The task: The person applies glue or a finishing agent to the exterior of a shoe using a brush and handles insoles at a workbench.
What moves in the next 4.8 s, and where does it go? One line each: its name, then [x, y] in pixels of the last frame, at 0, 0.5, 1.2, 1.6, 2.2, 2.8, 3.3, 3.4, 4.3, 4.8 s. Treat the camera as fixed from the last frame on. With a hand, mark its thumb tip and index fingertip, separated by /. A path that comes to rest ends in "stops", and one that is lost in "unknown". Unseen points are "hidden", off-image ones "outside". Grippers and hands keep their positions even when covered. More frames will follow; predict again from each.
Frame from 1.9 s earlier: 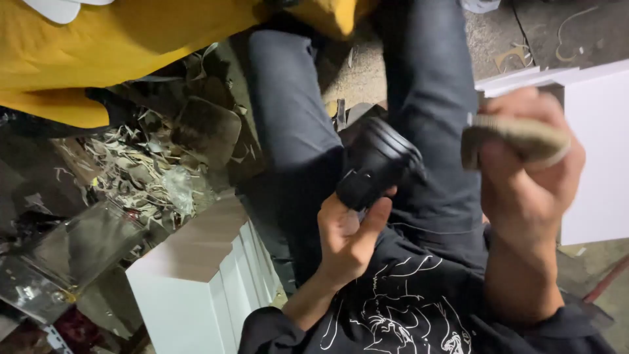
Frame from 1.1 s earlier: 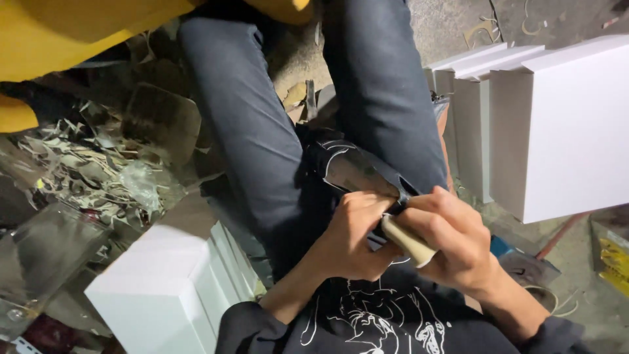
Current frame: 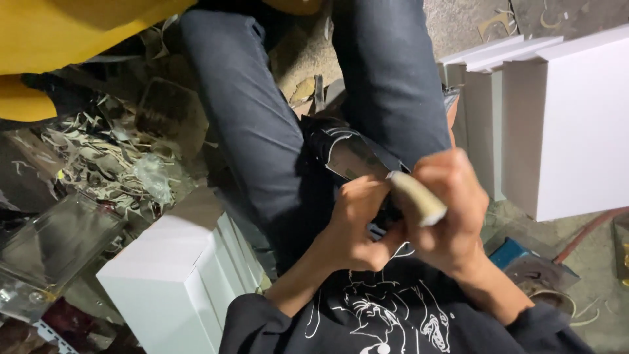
black woven leather shoe: [356, 165] [350, 159] [333, 159] [329, 165] [331, 170] [325, 179] [313, 172] [316, 173] [325, 162] [331, 170]
beige rolled applicator pad: [417, 197] [413, 174] [373, 210] [345, 234] [373, 206] [380, 171] [312, 261] [322, 238] [318, 257] [471, 100]
left hand: [400, 224]/[387, 216] [393, 218]/[377, 218] [346, 224]/[346, 227] [308, 209]/[314, 219] [312, 195]/[342, 199] [281, 232]/[315, 228] [256, 233]/[279, 246] [257, 235]/[281, 246] [324, 255]/[316, 223] [329, 269]/[316, 208]
right hand: [402, 185]/[414, 183] [419, 175]/[410, 176] [360, 208]/[358, 206] [346, 245]/[328, 228] [366, 227]/[362, 192] [365, 166]/[370, 168] [323, 244]/[319, 234] [325, 238]/[325, 232] [331, 243]/[324, 245] [461, 102]/[467, 89]

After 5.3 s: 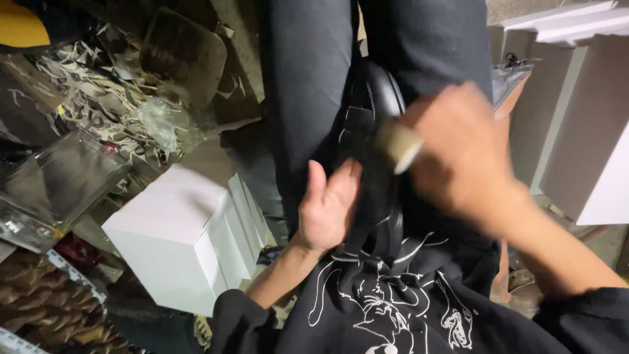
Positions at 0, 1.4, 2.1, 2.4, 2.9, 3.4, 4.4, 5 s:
black woven leather shoe: [374, 152] [378, 152] [380, 152] [384, 146] [409, 162] [416, 166] [436, 193] [344, 209]
beige rolled applicator pad: [398, 146] [418, 195] [518, 93] [398, 57] outside [570, 188] [624, 240] [530, 237]
left hand: [313, 163]/[377, 153] [373, 169]/[385, 153] [383, 172]/[392, 139] [391, 164]/[388, 122] [409, 216]/[422, 157] [421, 189]/[411, 145] [455, 209]/[469, 187] [394, 231]/[380, 228]
right hand: [428, 138]/[402, 129] [419, 197]/[423, 191] [489, 107]/[506, 94] [408, 34]/[403, 52] outside/[626, 160] [550, 185]/[542, 168] [622, 228]/[594, 202] [530, 224]/[502, 202]

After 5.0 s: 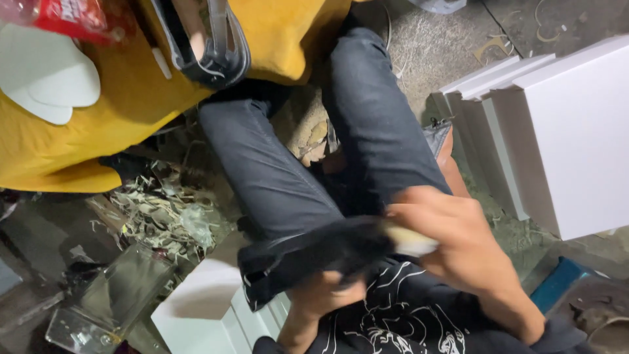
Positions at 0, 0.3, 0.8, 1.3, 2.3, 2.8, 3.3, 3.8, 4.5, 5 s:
black woven leather shoe: [319, 256] [339, 240] [331, 231] [347, 209] [335, 191] [315, 191] [330, 193] [325, 202] [315, 186] [312, 192]
beige rolled applicator pad: [410, 240] [506, 150] [422, 228] [427, 163] [411, 174] [366, 218] [358, 209] [357, 214] [383, 203] [341, 227]
left hand: [364, 268]/[351, 266] [356, 254]/[357, 243] [354, 245]/[355, 228] [356, 213]/[361, 202] [303, 197]/[321, 173] [286, 213]/[300, 177] [308, 228]/[334, 187] [301, 239]/[331, 198] [283, 219]/[309, 181] [284, 216]/[309, 183]
right hand: [401, 231]/[390, 220] [495, 163]/[484, 134] [413, 230]/[405, 217] [418, 160]/[419, 162] [400, 171]/[401, 170] [358, 211]/[357, 214] [347, 200]/[353, 198] [347, 208]/[349, 210] [372, 204]/[375, 210] [339, 227]/[340, 227]

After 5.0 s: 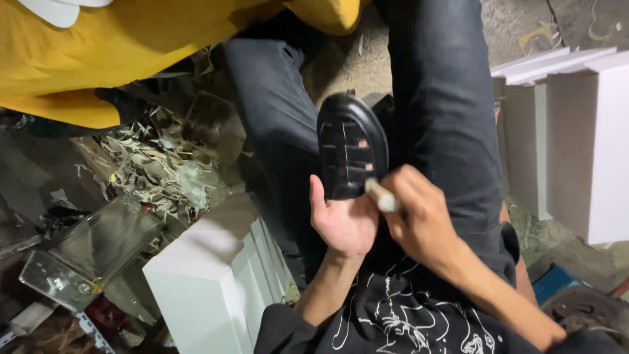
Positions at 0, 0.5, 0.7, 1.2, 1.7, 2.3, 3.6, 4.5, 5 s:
black woven leather shoe: [352, 152] [371, 159] [397, 165] [387, 185] [379, 192] [387, 164] outside hidden hidden
black woven leather shoe: outside outside outside outside outside outside outside [400, 122] [402, 119]
beige rolled applicator pad: [380, 195] [442, 173] [541, 134] [482, 158] [485, 145] [539, 92] [507, 73] [394, 154] [392, 159]
left hand: [314, 175]/[348, 142] [364, 182]/[387, 147] [401, 202]/[406, 174] [416, 210]/[416, 208] [422, 199]/[421, 197] [415, 180]/[419, 182] outside [376, 147]/[400, 134] [377, 142]/[396, 138]
right hand: [378, 195]/[380, 195] [430, 180]/[429, 182] [523, 133]/[526, 136] [465, 156]/[466, 158] [470, 146]/[471, 145] [521, 98]/[529, 91] [491, 70]/[498, 65] [408, 149]/[398, 138] [399, 153]/[386, 136]

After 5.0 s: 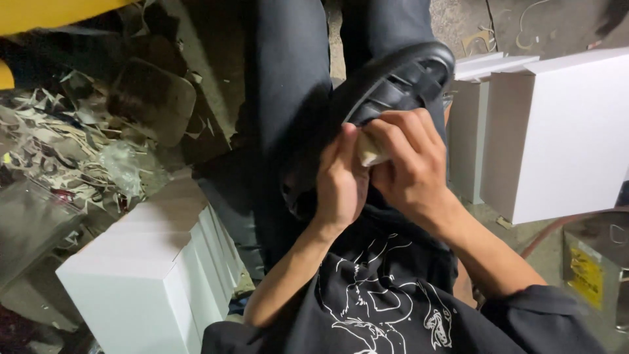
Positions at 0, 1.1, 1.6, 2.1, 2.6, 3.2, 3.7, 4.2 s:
black woven leather shoe: [369, 108] [364, 104] [364, 103] [365, 102] [356, 96] [357, 91] [354, 95] [347, 93]
beige rolled applicator pad: [371, 149] [431, 143] [383, 128] [395, 124] [396, 124] [390, 128] [421, 124] [407, 106]
left hand: [349, 130]/[368, 127] [342, 108]/[370, 97] [346, 112]/[379, 102] [359, 109]/[375, 83] [358, 114]/[383, 118] [358, 114]/[379, 130] [363, 117]/[387, 98] [361, 112]/[387, 97]
right hand: [378, 143]/[365, 124] [419, 135]/[423, 129] [400, 127]/[389, 117] [406, 121]/[398, 113] [398, 116]/[399, 113] [390, 120]/[395, 117] [413, 114]/[413, 117] [409, 100]/[412, 104]

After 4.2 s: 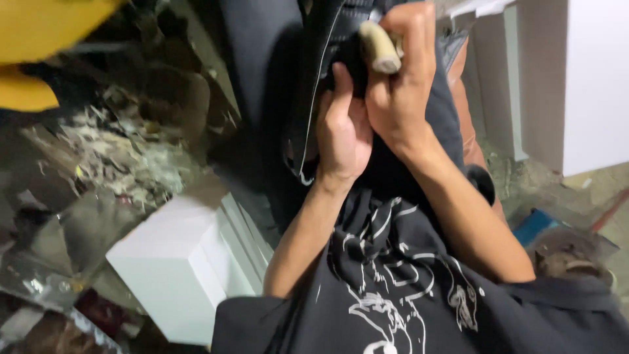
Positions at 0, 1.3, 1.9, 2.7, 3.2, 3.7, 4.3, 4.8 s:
black woven leather shoe: [334, 54] [347, 50] [342, 49] [346, 50] [342, 54] [350, 47] [348, 40] [349, 100]
beige rolled applicator pad: [379, 47] [422, 39] [372, 44] [428, 19] [372, 66] [345, 113] outside outside
left hand: [338, 67]/[366, 45] [350, 72]/[370, 46] [348, 72]/[360, 42] [338, 67]/[381, 34] [302, 75]/[358, 44] [280, 77]/[349, 40] [393, 29]/[378, 14] [344, 110]/[337, 101]
right hand: [382, 40]/[383, 43] [404, 34]/[405, 34] [369, 35]/[375, 42] [405, 20]/[409, 17] [358, 58]/[365, 62] [340, 109]/[337, 103] outside outside

